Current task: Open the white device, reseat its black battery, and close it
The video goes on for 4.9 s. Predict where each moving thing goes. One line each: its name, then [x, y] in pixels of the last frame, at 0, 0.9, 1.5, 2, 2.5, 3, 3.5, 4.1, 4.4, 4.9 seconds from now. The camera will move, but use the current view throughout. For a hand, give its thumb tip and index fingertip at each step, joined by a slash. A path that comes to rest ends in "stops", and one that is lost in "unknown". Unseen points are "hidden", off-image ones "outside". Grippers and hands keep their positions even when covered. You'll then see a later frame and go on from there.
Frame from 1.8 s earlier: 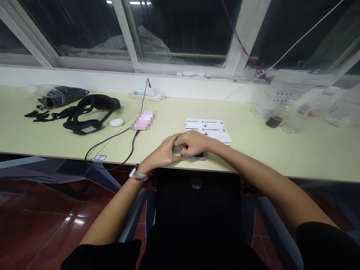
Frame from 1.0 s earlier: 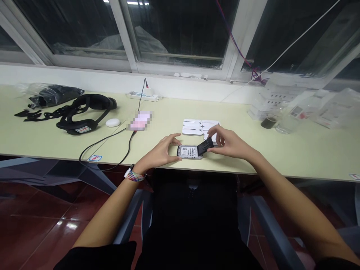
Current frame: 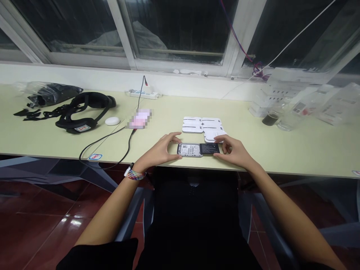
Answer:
black battery: [209, 149] [209, 149] [209, 149] [210, 149] [197, 143] [189, 147] [189, 149] [190, 149] [190, 149] hidden
white back cover: [214, 134] [214, 134] [214, 134] [214, 134] [214, 134] [214, 134] [214, 134] [216, 135] [210, 140] [190, 148]
left hand: [181, 156]/[182, 133] [181, 157]/[182, 134] [182, 156]/[182, 134] [181, 156]/[182, 133] [181, 157]/[182, 134] [182, 156]/[183, 133] [182, 156]/[185, 135] [182, 156]/[187, 144] [181, 156]/[185, 133] [182, 157]/[185, 142]
right hand: [214, 154]/[214, 141] [215, 154]/[214, 141] [215, 154]/[214, 141] [215, 154]/[214, 140] [196, 146]/[197, 128] [182, 154]/[180, 140] [193, 158]/[186, 151] [218, 145]/[215, 134] [217, 142]/[211, 141] [196, 142]/[193, 144]

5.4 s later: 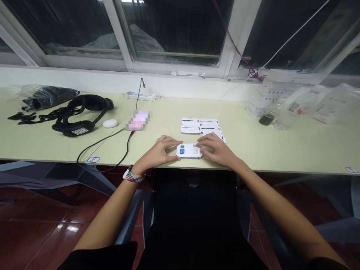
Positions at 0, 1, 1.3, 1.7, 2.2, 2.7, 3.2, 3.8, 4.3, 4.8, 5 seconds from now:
white pocket device: [190, 151] [190, 152] [188, 151] [191, 152] [192, 153] [190, 150] [189, 112] [189, 115] [190, 120] stops
white pocket device: [191, 129] [191, 129] [191, 129] [191, 129] [191, 129] [191, 129] [191, 129] [192, 128] [191, 135] [193, 140] [193, 141]
white pocket device: [191, 121] [191, 121] [191, 121] [191, 121] [191, 121] [191, 121] [191, 121] [193, 121] [191, 127] [192, 131] [192, 132]
left hand: [181, 158]/[185, 143] [181, 155]/[184, 148] [181, 155]/[185, 145] [183, 151]/[182, 147] [184, 154]/[181, 153] [189, 157]/[195, 148] [189, 116]/[191, 112] [199, 122]/[197, 114] [196, 125]/[198, 120] [194, 127]/[198, 123] [193, 128]/[198, 124]
right hand: [200, 149]/[194, 148] [199, 156]/[197, 152] [199, 155]/[196, 145] [202, 150]/[199, 145] [202, 155]/[201, 155] [204, 152]/[199, 154] [203, 152]/[199, 156] [208, 130]/[203, 125] [203, 129]/[202, 123] [204, 131]/[203, 124] [205, 132]/[203, 125]

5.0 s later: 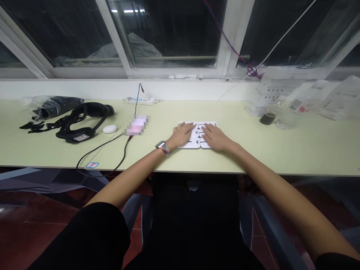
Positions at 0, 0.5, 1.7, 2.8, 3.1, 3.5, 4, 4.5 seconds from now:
white pocket device: [189, 144] [188, 145] [182, 154] stops
white back cover: hidden hidden [183, 152] [181, 153] [181, 153] [184, 153] [207, 139] [211, 142]
left hand: [191, 130]/[196, 126] [187, 127]/[193, 125] [185, 159]/[188, 137] [184, 160]/[189, 141] [185, 160]/[189, 143] [187, 163]/[190, 140] [189, 163]/[186, 132] [176, 162]/[177, 139]
right hand: [202, 134]/[202, 127] [200, 138]/[197, 129] [193, 159]/[186, 154] [193, 153]/[190, 158] [191, 154]/[189, 157] [193, 160]/[190, 157] [217, 135]/[211, 134] [221, 139]/[216, 138]

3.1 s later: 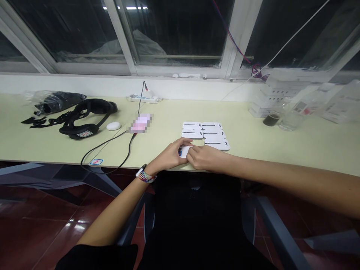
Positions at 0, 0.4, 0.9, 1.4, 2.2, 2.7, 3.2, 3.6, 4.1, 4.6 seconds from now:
black battery: hidden hidden [189, 152] [188, 153] [185, 155] [188, 157] [189, 154] [197, 147] [208, 151] [209, 151]
white back cover: [187, 151] [188, 152] [212, 138] [215, 141] stops
left hand: [189, 159]/[193, 141] [191, 161]/[195, 138] [194, 162]/[191, 131] [180, 160]/[181, 138] stops
right hand: [196, 153]/[193, 156] [197, 159]/[194, 155] [221, 135]/[216, 133] [225, 139]/[220, 137] [183, 152]/[182, 156] [180, 154]/[182, 156] [183, 149]/[186, 150] [196, 149]/[198, 143] [216, 154]/[217, 144] [216, 156]/[217, 145]

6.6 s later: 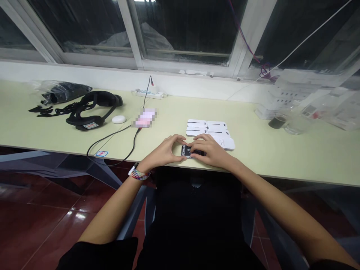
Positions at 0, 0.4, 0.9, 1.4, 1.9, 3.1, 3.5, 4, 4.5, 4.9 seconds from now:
white pocket device: [193, 151] [193, 151] [192, 152] [193, 151] [192, 151] [193, 152] [194, 146] [194, 149] [191, 138] [196, 114]
white back cover: [223, 141] [220, 139] [194, 148] [194, 150] [194, 150] [194, 152] hidden hidden hidden hidden
left hand: [186, 157]/[187, 140] [185, 157]/[187, 151] [186, 157]/[190, 140] [185, 157]/[189, 145] [184, 156]/[189, 145] [185, 154]/[190, 143] [189, 152]/[190, 148] [188, 150]/[191, 150] [191, 143]/[198, 134] [199, 117]/[201, 113]
right hand: [191, 156]/[189, 156] [217, 149]/[214, 142] [196, 141]/[194, 144] [203, 140]/[199, 142] [205, 157]/[200, 151] [202, 157]/[195, 142] [203, 148]/[200, 147] [202, 153]/[198, 152] [219, 145]/[212, 141] [215, 145]/[214, 136]

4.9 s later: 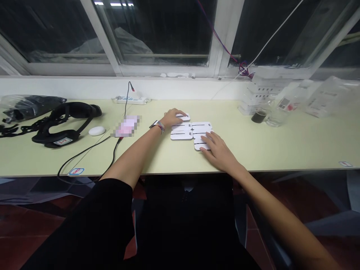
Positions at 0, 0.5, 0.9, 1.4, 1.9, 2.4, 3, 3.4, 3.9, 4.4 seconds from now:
left hand: [184, 121]/[186, 116] [189, 129]/[188, 119] [189, 132]/[188, 125] [189, 132]/[192, 127] [188, 132]/[192, 128] [165, 128]/[167, 124] stops
right hand: [201, 148]/[200, 138] [194, 137]/[195, 128] [195, 132]/[196, 126] [195, 131]/[195, 125] [195, 132]/[195, 125] [223, 127]/[220, 124] [223, 129]/[220, 130] stops

